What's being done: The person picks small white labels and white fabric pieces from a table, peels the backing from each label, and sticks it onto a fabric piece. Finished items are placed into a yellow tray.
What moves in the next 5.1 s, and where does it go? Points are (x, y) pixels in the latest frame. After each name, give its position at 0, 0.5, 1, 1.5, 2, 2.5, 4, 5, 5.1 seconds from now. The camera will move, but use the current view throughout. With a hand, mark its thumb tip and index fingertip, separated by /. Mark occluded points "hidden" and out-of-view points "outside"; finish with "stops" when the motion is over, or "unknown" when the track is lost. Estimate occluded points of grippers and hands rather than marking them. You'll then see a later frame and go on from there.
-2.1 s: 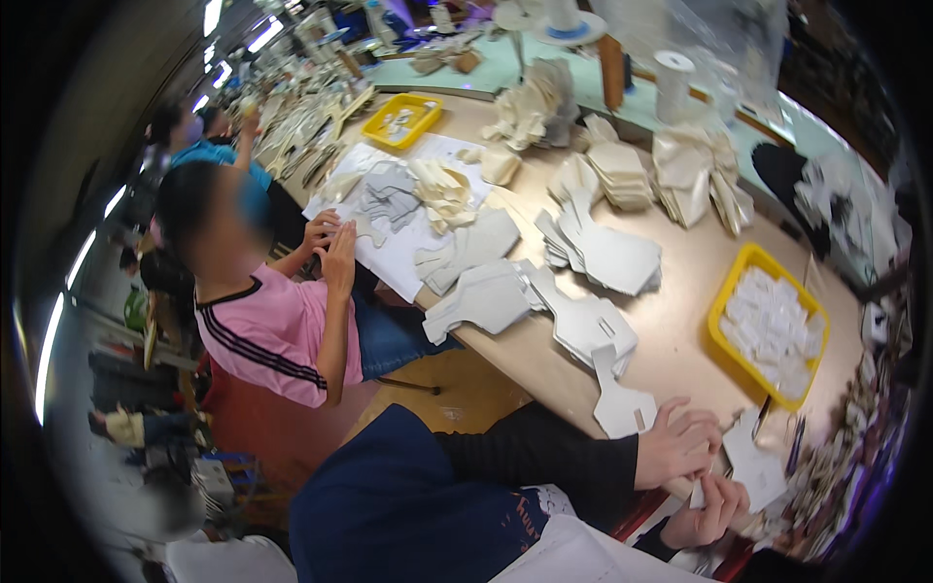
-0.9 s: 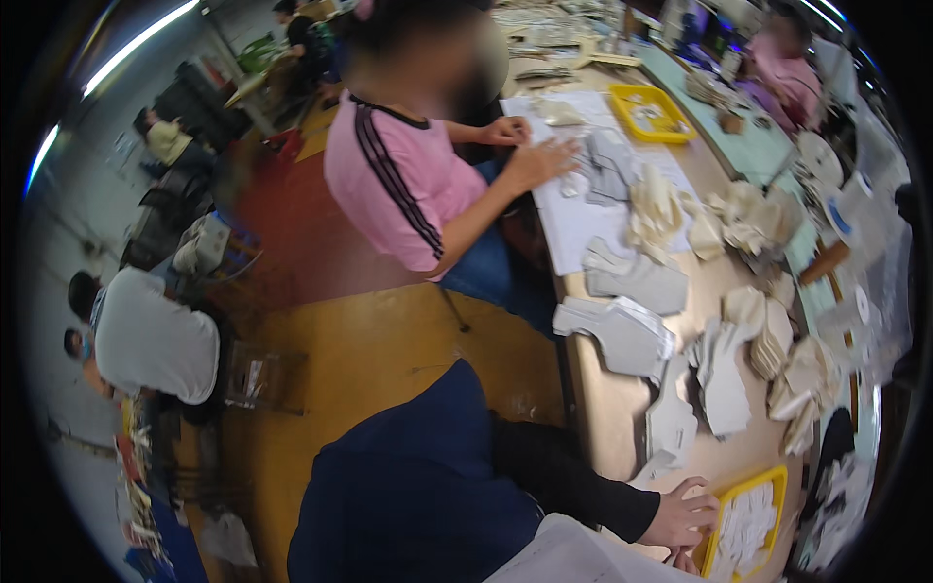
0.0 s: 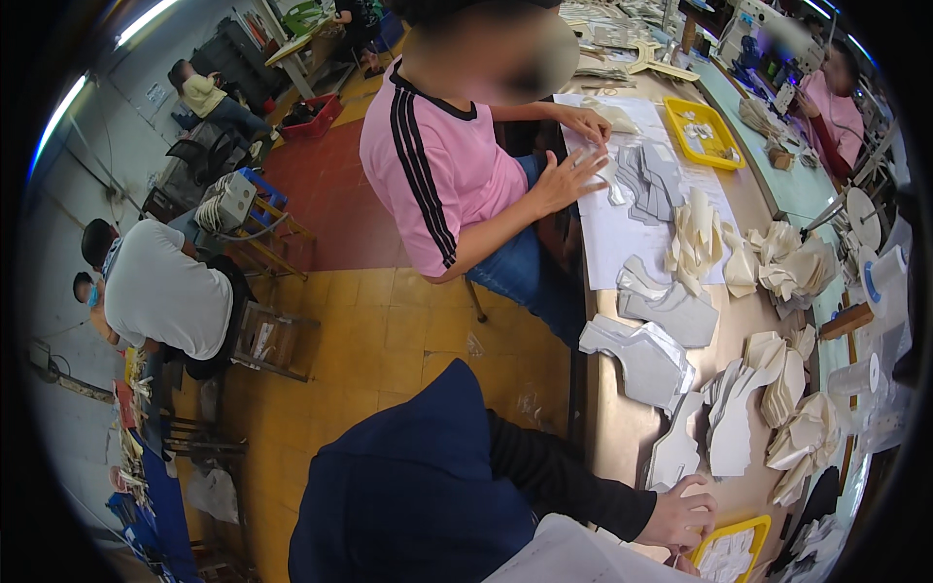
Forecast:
small white label: hidden (657, 573) outside outside outside outside stops
left hand: (673, 553)/(678, 544) (653, 557)/(663, 549) (601, 582)/outside outside outside outside/(617, 582) (613, 581)/(618, 579) stops
right hand: (673, 536)/(688, 537) (660, 554)/(676, 557) outside outside outside outside outside outside outside

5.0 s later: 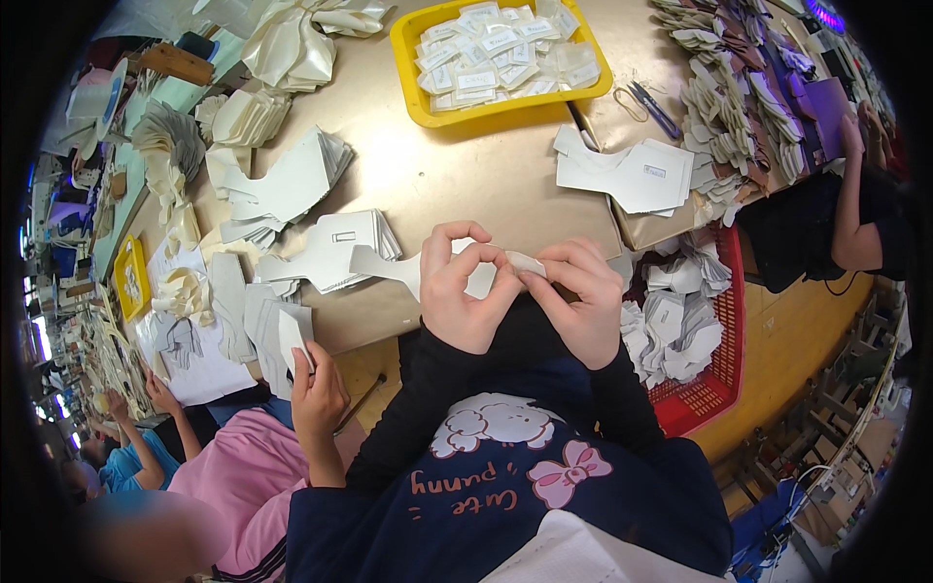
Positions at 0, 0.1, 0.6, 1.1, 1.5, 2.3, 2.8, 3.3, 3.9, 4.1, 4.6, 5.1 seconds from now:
small white label: (523, 264) (523, 264) (530, 259) (521, 264) (542, 264) (526, 262) (539, 267) (536, 268) (549, 274) (547, 272) (541, 271) (533, 281)
left hand: (510, 271)/(499, 265) (509, 273)/(498, 267) (503, 268)/(501, 259) (505, 274)/(501, 268) (504, 274)/(501, 268) (507, 271)/(506, 263) (511, 274)/(507, 266) (514, 279)/(513, 271) (513, 285)/(509, 281) (518, 287)/(516, 278) (509, 284)/(510, 274) (505, 293)/(503, 288)
right hand: (528, 278)/(532, 267) (527, 279)/(531, 273) (529, 271)/(534, 262) (523, 277)/(527, 269) (539, 270)/(542, 268) (525, 275)/(536, 273) (537, 278)/(546, 280) (537, 281)/(548, 279) (544, 278)/(544, 285) (543, 280)/(547, 284) (526, 289)/(537, 279) (535, 292)/(528, 298)

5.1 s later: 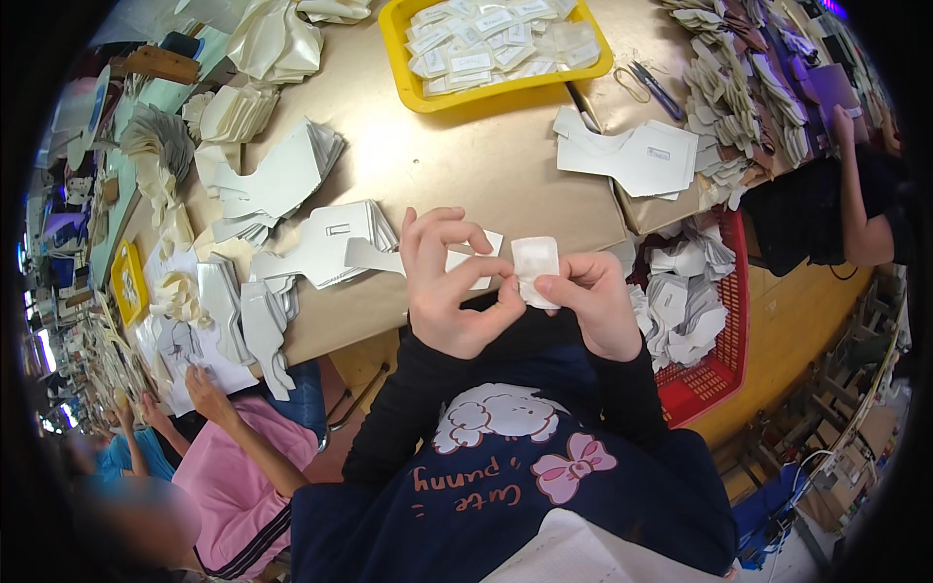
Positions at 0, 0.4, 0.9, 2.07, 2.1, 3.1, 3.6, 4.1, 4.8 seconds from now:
left hand: (506, 283)/(504, 278) (512, 277)/(506, 269) (515, 280)/(511, 273) (514, 288)/(511, 276) (512, 288)/(510, 276) (515, 286)/(512, 275) (514, 292)/(511, 286) (507, 291)/(512, 285) (520, 295)/(527, 288)
right hand: (538, 282)/(531, 288) (527, 285)/(528, 275) (529, 281)/(548, 280) (531, 287)/(542, 285) (531, 287)/(542, 285) (540, 290)/(538, 276) (536, 287)/(535, 274) (532, 287)/(526, 292) (535, 287)/(524, 295)

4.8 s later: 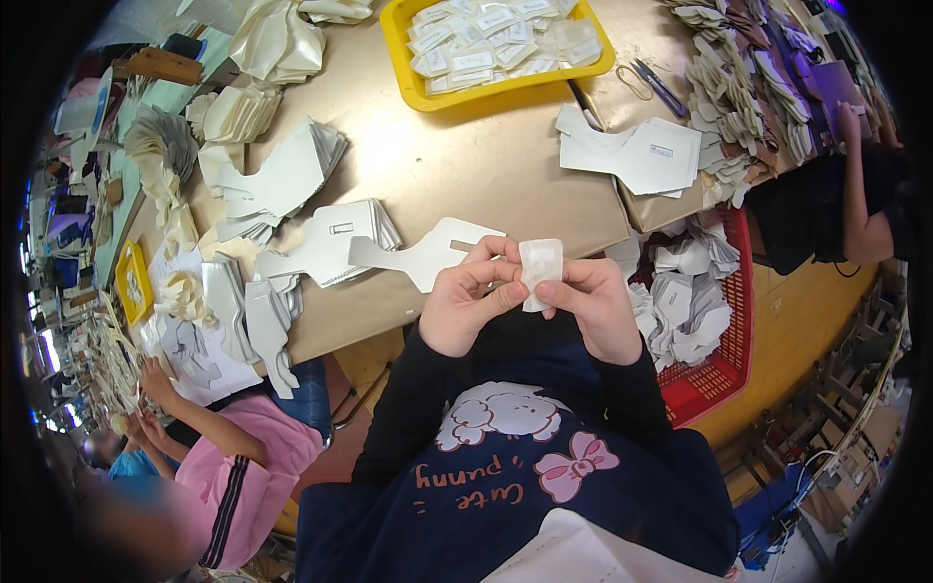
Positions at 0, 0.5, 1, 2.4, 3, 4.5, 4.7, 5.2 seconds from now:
small white label: (541, 273) (528, 255) (530, 250) (529, 227) stops
white fabric piece with rectangular slot: (433, 255) (433, 255) (433, 255) (433, 255) (455, 254) (522, 232) stops
left hand: (523, 293)/(530, 286) (503, 270)/(507, 265) (521, 247)/(491, 184) (508, 244)/(517, 229) (441, 279)/(425, 232) (505, 235)/(497, 230) stops
right hand: (538, 285)/(527, 293) (525, 292)/(526, 271) (542, 254)/(534, 243) (558, 238)/(551, 215) (571, 255)/(575, 249) (563, 237)/(572, 241) stops

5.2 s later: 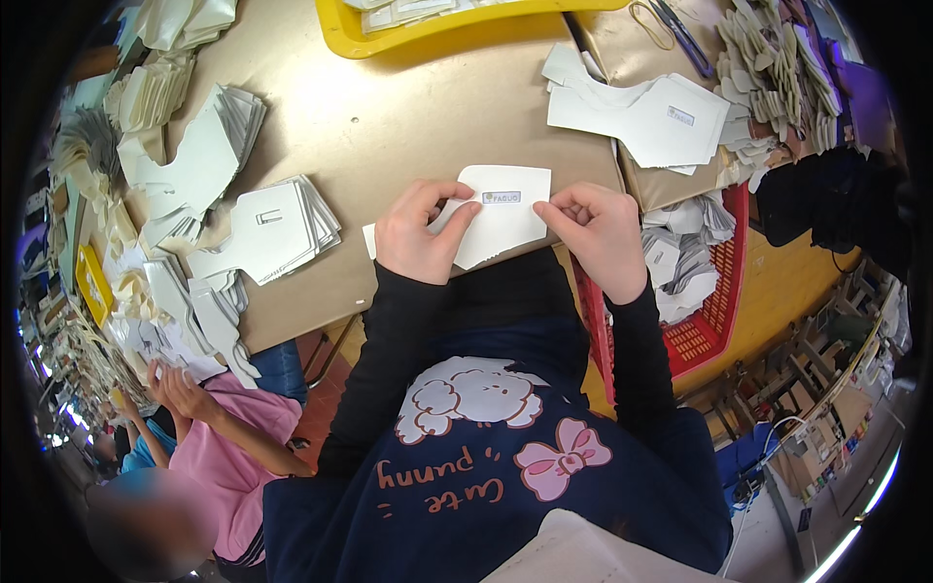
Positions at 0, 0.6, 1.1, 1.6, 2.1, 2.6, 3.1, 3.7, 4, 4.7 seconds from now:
left hand: (471, 204)/(465, 195) (484, 206)/(481, 196) (477, 228)/(487, 201) (479, 235)/(493, 213) (477, 209)/(469, 196) (477, 206)/(470, 193) (475, 203)/(470, 190) (474, 200)/(471, 188) stops
right hand: (544, 207)/(555, 212) (541, 206)/(556, 213) (523, 215)/(531, 221) (535, 214)/(538, 220) (532, 207)/(547, 217) (532, 204)/(552, 217) (532, 202)/(551, 215) (545, 200)/(557, 192) (517, 211)/(512, 190) (512, 207)/(508, 184)

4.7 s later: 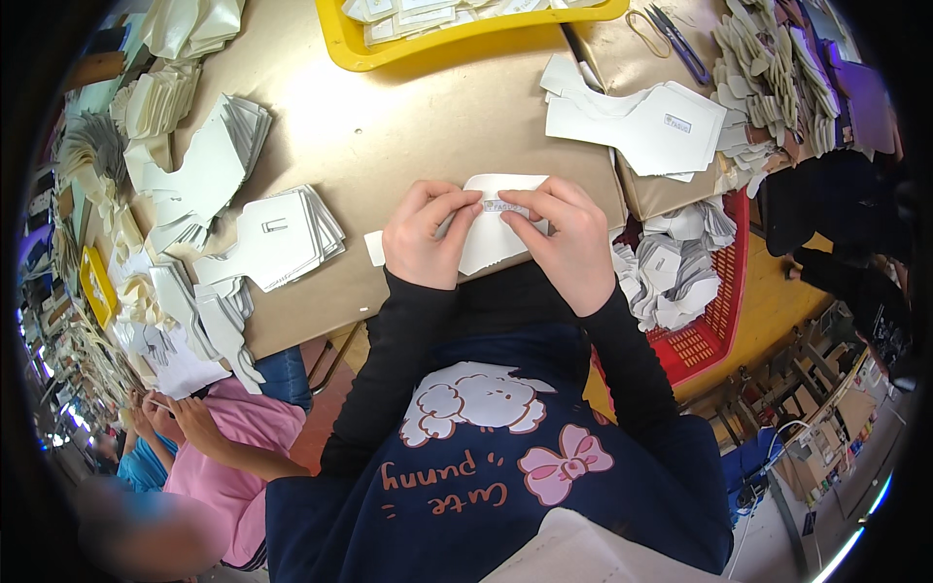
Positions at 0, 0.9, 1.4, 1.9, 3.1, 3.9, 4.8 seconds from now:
small white label: (497, 206) (498, 205) (500, 209) (497, 205) (516, 258) (525, 292) (530, 298)
white fabric piece with rectangular slot: (488, 232) (490, 236) (491, 233) (482, 229) (491, 281) (503, 306) (505, 312)
left hand: (475, 207)/(471, 192) (481, 222)/(473, 207) (482, 219)/(469, 197) (470, 208)/(459, 192) (481, 259)/(470, 260) (494, 290)/(484, 275) (493, 296)/(484, 278)
right hand: (513, 216)/(509, 194) (514, 222)/(517, 211) (519, 216)/(517, 206) (517, 217)/(519, 209) (529, 262)/(520, 251) (523, 291)/(515, 272) (521, 299)/(512, 277)

